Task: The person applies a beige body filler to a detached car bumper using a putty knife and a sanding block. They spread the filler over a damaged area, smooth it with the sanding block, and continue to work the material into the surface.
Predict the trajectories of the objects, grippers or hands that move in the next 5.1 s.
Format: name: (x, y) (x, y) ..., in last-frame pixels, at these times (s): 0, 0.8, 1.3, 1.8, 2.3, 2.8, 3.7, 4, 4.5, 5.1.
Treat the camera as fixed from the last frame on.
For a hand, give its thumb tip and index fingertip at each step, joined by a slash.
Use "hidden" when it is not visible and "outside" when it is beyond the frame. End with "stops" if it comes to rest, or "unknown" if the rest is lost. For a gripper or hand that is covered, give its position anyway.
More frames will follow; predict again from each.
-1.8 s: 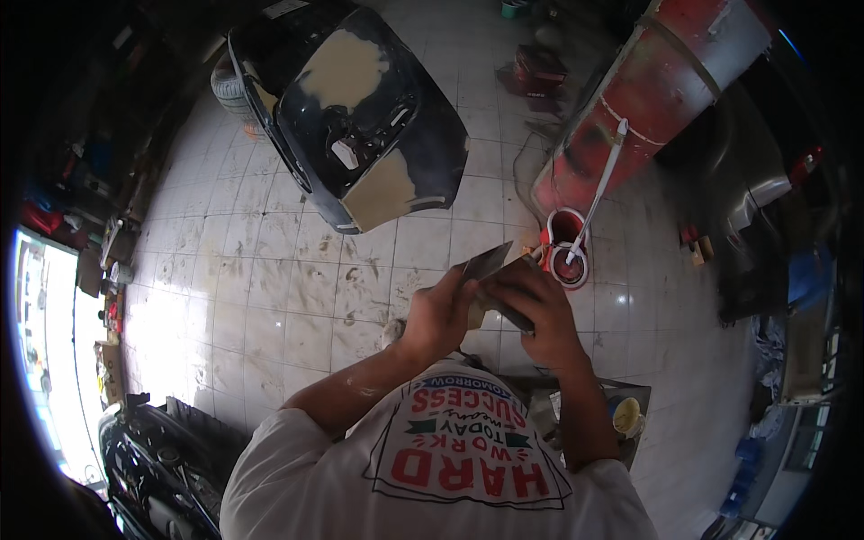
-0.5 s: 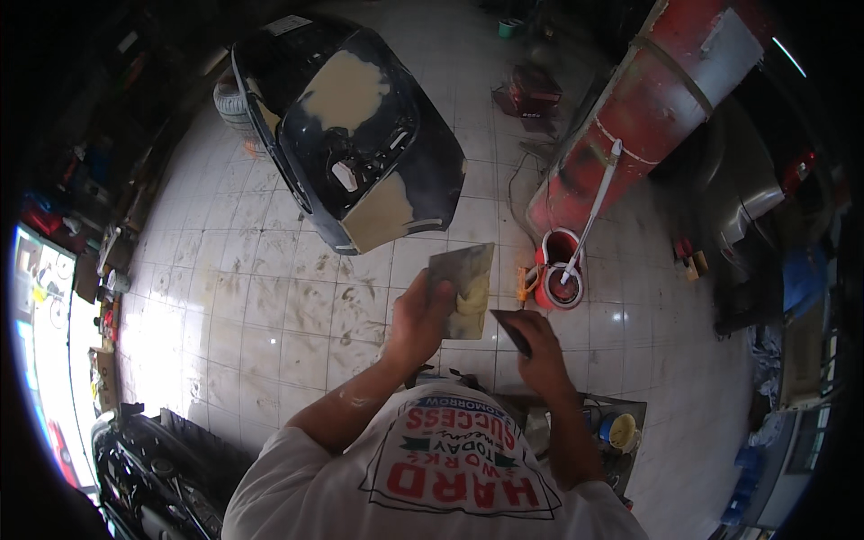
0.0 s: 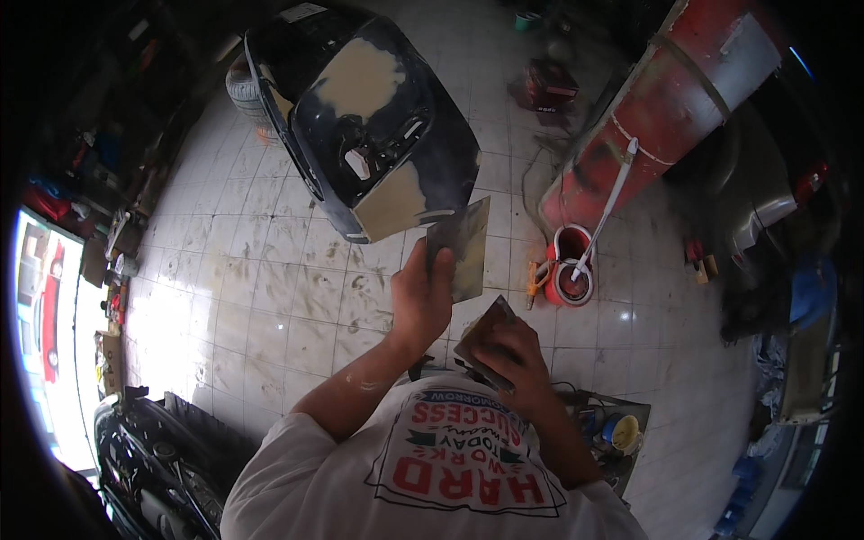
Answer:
large gray metal putty spreader: (459, 251) (487, 269) (466, 255) (467, 319) (446, 264) (459, 276) (418, 286) (420, 327) (403, 265) (408, 304)
small dark metal putty spreader: (487, 342) (508, 308) (487, 332) (532, 317) (497, 344) (488, 329) (450, 322) (504, 318) (462, 341) (449, 338)
left hand: (448, 253)/(447, 247) (464, 271)/(460, 264) (448, 259)/(446, 253) (450, 313)/(449, 304) (431, 264)/(434, 260) (443, 272)/(439, 274) (391, 276)/(402, 268) (405, 310)/(413, 303) (394, 272)/(397, 259) (383, 300)/(387, 282)
right hand: (484, 374)/(473, 352) (509, 347)/(489, 315) (487, 362)/(467, 336) (544, 333)/(523, 304) (483, 384)/(475, 352) (495, 362)/(476, 337) (453, 374)/(440, 347) (496, 335)/(480, 310) (459, 377)/(438, 354) (447, 367)/(447, 337)

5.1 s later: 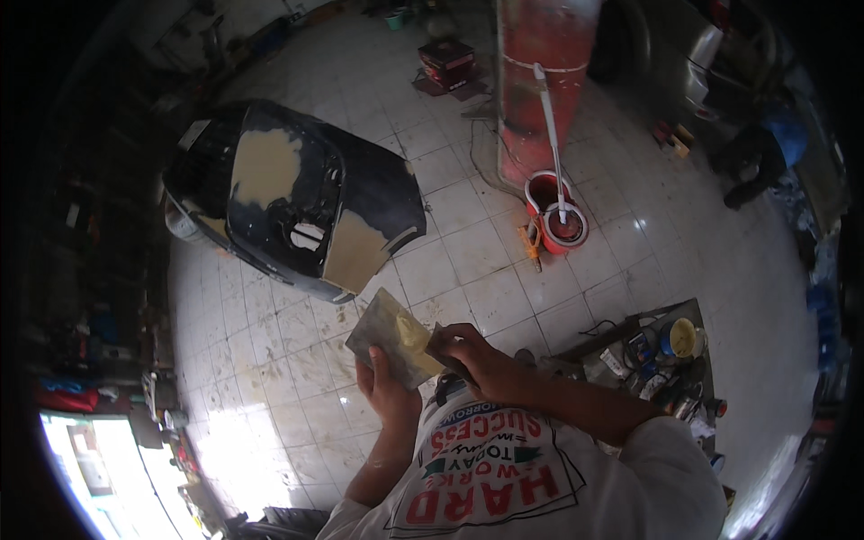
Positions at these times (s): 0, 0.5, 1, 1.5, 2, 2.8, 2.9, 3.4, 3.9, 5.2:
large gray metal putty spreader: (396, 337) (414, 305) (405, 344) (393, 319) (364, 315) (398, 317) (379, 315) (398, 322) (421, 306) (386, 304)
small dark metal putty spreader: (445, 350) (463, 327) (470, 306) (458, 310) (447, 329) (449, 335) (448, 358) (475, 296) (496, 333) (464, 331)
left hand: (371, 346)/(369, 328) (402, 319)/(402, 315) (377, 341)/(383, 329) (377, 328)/(375, 319) (352, 328)/(352, 315) (390, 329)/(386, 325) (365, 324)/(364, 319) (374, 331)/(377, 314) (399, 315)/(405, 299) (382, 317)/(374, 310)
right hand: (459, 375)/(441, 350) (473, 354)/(440, 345) (474, 336)/(452, 328) (465, 360)/(436, 351) (455, 364)/(422, 358) (471, 360)/(435, 352) (472, 376)/(432, 369) (486, 321)/(457, 298) (514, 342)/(481, 318) (490, 355)/(448, 350)

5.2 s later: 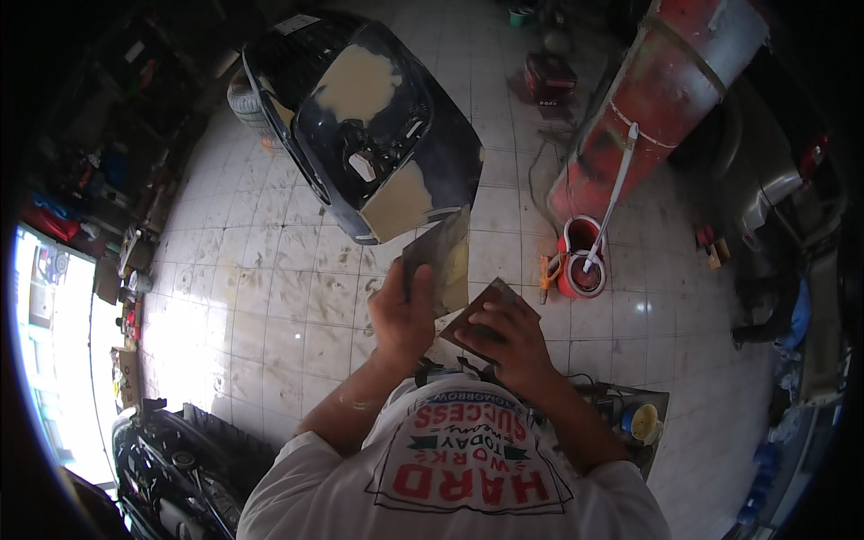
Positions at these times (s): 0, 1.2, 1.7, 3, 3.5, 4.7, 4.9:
large gray metal putty spreader: (437, 262) (436, 273) (443, 272) (428, 243) (458, 246) (444, 270) (458, 272)
small dark metal putty spreader: (487, 320) (516, 277) (506, 315) (490, 304) (494, 279) (522, 299) (491, 310)
left hand: (429, 271)/(422, 262) (412, 268)/(422, 255) (430, 270)/(433, 259) (423, 256)/(420, 246) (438, 266)/(434, 247) (431, 274)/(433, 265) (446, 293)/(444, 286)
right hand: (498, 353)/(468, 331) (518, 303)/(502, 273) (521, 326)/(501, 295) (505, 329)/(471, 307) (506, 324)/(475, 292) (537, 316)/(509, 282) (506, 339)/(475, 304)

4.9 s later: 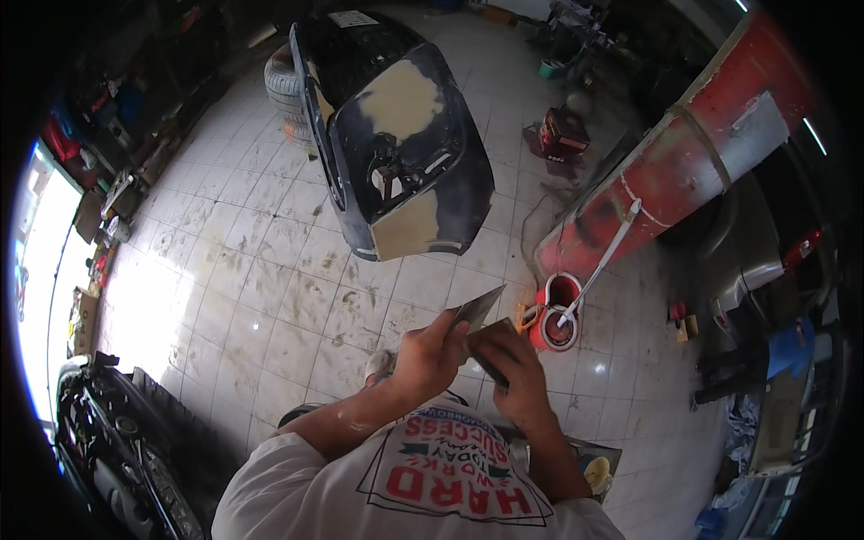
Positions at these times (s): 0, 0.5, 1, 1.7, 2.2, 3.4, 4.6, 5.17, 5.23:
large gray metal putty spreader: (477, 310) (451, 307) (426, 274) (438, 272) (451, 318) (462, 300) (455, 280) (466, 306) (465, 307)
small dark metal putty spreader: (493, 350) (490, 329) (460, 362) (458, 350) (526, 314) (493, 350) (526, 345) (486, 382) (485, 381)
left hand: (462, 328)/(460, 320) (428, 289)/(438, 280) (423, 279)/(418, 282) (421, 277)/(417, 274) (440, 309)/(440, 304) (440, 289)/(450, 281) (435, 270)/(445, 257) (444, 300)/(450, 284) (443, 302)/(449, 286)
right hand: (499, 378)/(481, 342) (486, 367)/(476, 337) (470, 383)/(440, 357) (465, 383)/(436, 352) (525, 342)/(505, 311) (496, 369)/(494, 334) (525, 359)/(531, 331) (492, 352)/(475, 352) (489, 353)/(474, 354)

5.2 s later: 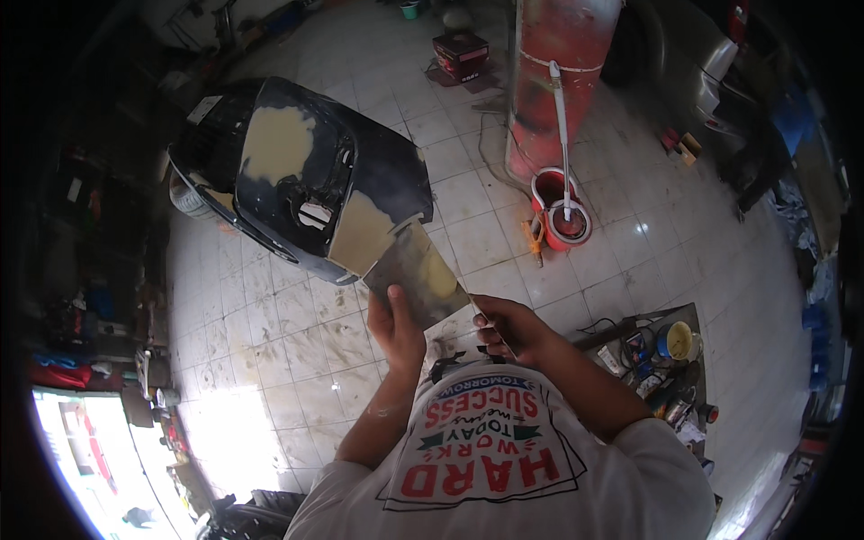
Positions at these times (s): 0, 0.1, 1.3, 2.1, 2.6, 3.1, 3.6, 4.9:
large gray metal putty spreader: (417, 277) (418, 277) (449, 272) (435, 263) (445, 260) (451, 261) (426, 266) (457, 254)
small dark metal putty spreader: (493, 327) (492, 327) (493, 256) (495, 256) (517, 276) (507, 283) (546, 254) (502, 292)
left hand: (392, 286)/(392, 267) (391, 288)/(392, 269) (430, 274)/(427, 272) (399, 260)/(404, 243) (429, 266)/(422, 250) (436, 271)/(429, 255) (411, 269)/(408, 253) (433, 249)/(438, 240)
right hand: (479, 297)/(466, 305) (478, 299)/(468, 308) (512, 282)/(478, 258) (502, 287)/(475, 268) (521, 290)/(518, 264) (513, 313)/(502, 270) (551, 270)/(552, 249) (506, 326)/(491, 305)

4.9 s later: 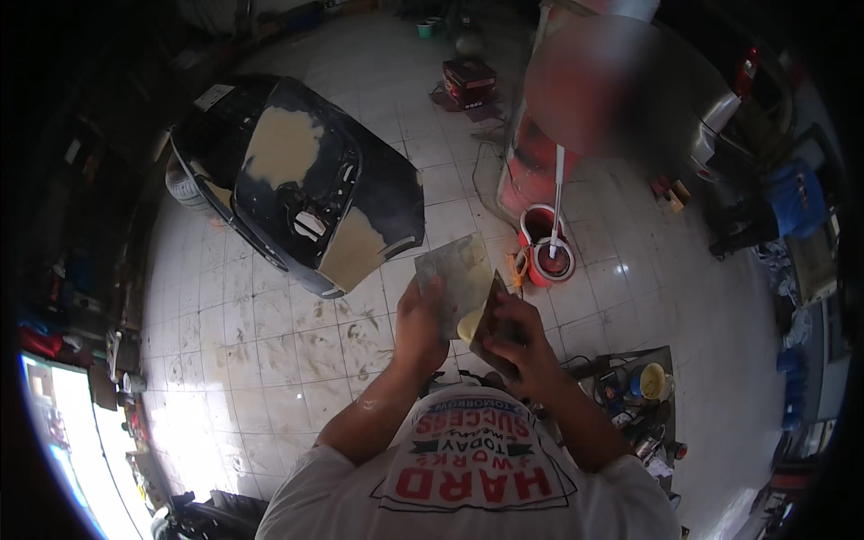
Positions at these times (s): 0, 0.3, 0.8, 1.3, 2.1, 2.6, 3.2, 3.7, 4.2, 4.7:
large gray metal putty spreader: (454, 285) (498, 281) (574, 286) (584, 289) (564, 314) (536, 308) (483, 284) (592, 274) (629, 274) (597, 337)
small dark metal putty spreader: (493, 325) (568, 311) (574, 336) (583, 348) (578, 379) (569, 327) (559, 312) (584, 376) (610, 388) (625, 403)
left hand: (432, 279)/(436, 269) (488, 282)/(490, 273) (563, 288)/(562, 282) (571, 285)/(573, 280) (549, 299)/(555, 289) (528, 317)/(527, 308) (479, 263)/(494, 264) (590, 271)/(592, 261) (618, 278)/(616, 273) (599, 330)/(601, 321)
right hand: (492, 358)/(482, 337) (564, 345)/(551, 315) (562, 374)/(550, 340) (557, 378)/(561, 348) (568, 383)/(589, 350) (566, 362)/(557, 327) (538, 339)/(534, 312) (567, 380)/(562, 358) (585, 386)/(590, 367) (604, 402)/(611, 382)

